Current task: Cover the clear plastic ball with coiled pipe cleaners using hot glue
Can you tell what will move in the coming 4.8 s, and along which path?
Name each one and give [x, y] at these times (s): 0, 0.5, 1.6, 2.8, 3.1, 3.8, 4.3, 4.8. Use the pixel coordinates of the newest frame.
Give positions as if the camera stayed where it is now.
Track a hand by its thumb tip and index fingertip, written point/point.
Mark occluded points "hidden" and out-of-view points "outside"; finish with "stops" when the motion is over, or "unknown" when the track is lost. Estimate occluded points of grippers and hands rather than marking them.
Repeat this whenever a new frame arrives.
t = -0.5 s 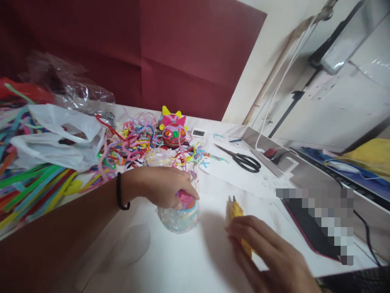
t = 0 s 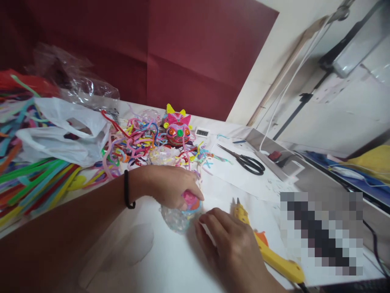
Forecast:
left hand: [183, 202]/[200, 205] [182, 203]/[200, 205] [183, 208]/[195, 209] [183, 210]/[198, 211] [185, 215]/[195, 211] [182, 210]/[191, 212] [182, 211]/[189, 213] [184, 209]/[190, 211]
right hand: [203, 219]/[200, 231] [197, 217]/[197, 229] [196, 214]/[197, 225] [198, 214]/[198, 227] [199, 215]/[198, 226] [198, 214]/[198, 230] [198, 212]/[197, 227] [202, 214]/[201, 222]

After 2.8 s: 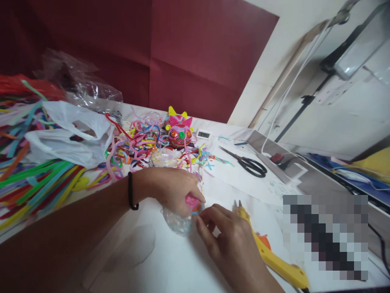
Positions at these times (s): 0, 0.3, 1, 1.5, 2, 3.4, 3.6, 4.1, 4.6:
left hand: [185, 212]/[199, 213] [186, 217]/[197, 213] [184, 212]/[193, 213] [184, 213]/[191, 214] [186, 210]/[192, 213] [184, 208]/[191, 213] [186, 209]/[194, 214] stops
right hand: [200, 216]/[200, 229] [200, 216]/[200, 228] [200, 216]/[200, 232] [200, 214]/[199, 228] [203, 216]/[203, 224] [203, 211]/[207, 216] [205, 212]/[206, 216] [206, 209]/[207, 214] [204, 206]/[206, 212]

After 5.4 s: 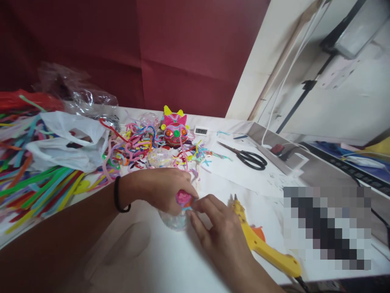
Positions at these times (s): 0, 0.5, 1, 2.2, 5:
left hand: [176, 207]/[195, 206] [175, 209]/[195, 210] [173, 207]/[193, 208] [182, 220]/[182, 197] [177, 214]/[185, 193]
right hand: [194, 211]/[191, 214] [193, 212]/[192, 214] [203, 208]/[198, 200] [195, 197]/[193, 195] [288, 280]/[262, 239]

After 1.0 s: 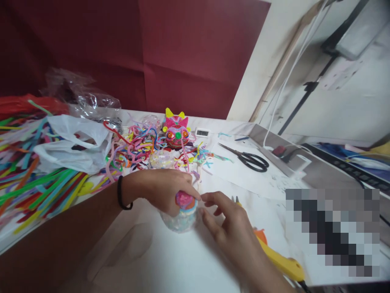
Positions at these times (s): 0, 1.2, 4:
yellow hot glue gun: [261, 241] [261, 241] [254, 237]
left hand: [175, 208]/[195, 210] [184, 222]/[184, 199] [178, 216]/[187, 195]
right hand: [204, 210]/[199, 202] [196, 199]/[194, 196] [290, 284]/[263, 241]

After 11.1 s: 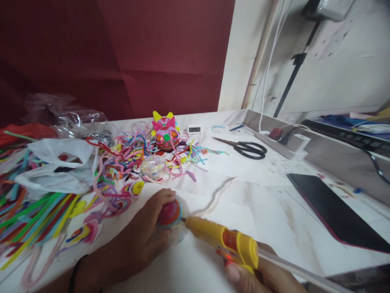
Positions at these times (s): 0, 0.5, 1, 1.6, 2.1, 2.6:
yellow hot glue gun: hidden hidden [220, 224] [247, 217] [256, 219] [256, 219]
pale pink pipe cleaner: [214, 198] [214, 198] [214, 198] [214, 198] [214, 198] [199, 218]

